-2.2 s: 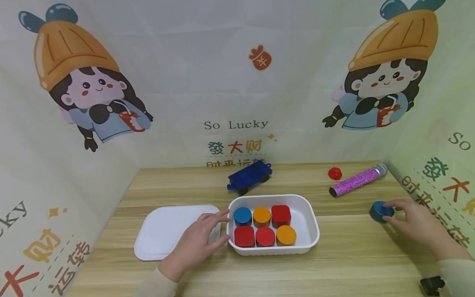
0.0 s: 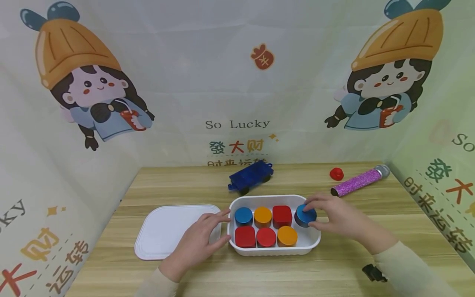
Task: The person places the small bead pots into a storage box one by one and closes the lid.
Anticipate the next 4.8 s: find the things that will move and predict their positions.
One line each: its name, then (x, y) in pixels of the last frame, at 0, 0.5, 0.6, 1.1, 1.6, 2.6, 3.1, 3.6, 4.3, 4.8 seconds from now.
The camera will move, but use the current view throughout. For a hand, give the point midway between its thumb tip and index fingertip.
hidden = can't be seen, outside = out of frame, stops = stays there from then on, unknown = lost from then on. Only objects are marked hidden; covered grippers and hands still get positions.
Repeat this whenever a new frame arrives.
blue round bead pot: (306, 215) (303, 221) (303, 221) (302, 226) stops
right hand: (296, 214) (292, 218) (293, 219) (292, 222) (300, 216) (304, 220) stops

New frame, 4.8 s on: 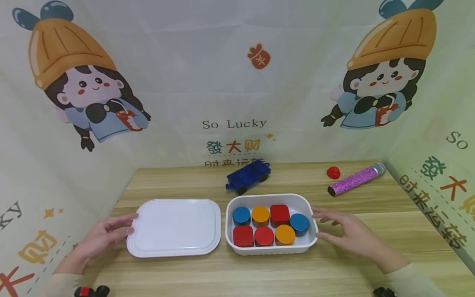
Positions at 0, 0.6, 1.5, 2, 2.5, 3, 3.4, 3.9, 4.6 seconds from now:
white storage box lid: (175, 227) (189, 208) (249, 216) (257, 219) (262, 216) (265, 215) (269, 208) (272, 215) hidden
left hand: (138, 217) (149, 203) (201, 205) (207, 208) (206, 208) (209, 208) (214, 209) (221, 207) unknown
right hand: (301, 221) (302, 221) (299, 216) (295, 215) (303, 210) (309, 211) (311, 206) (306, 203) unknown

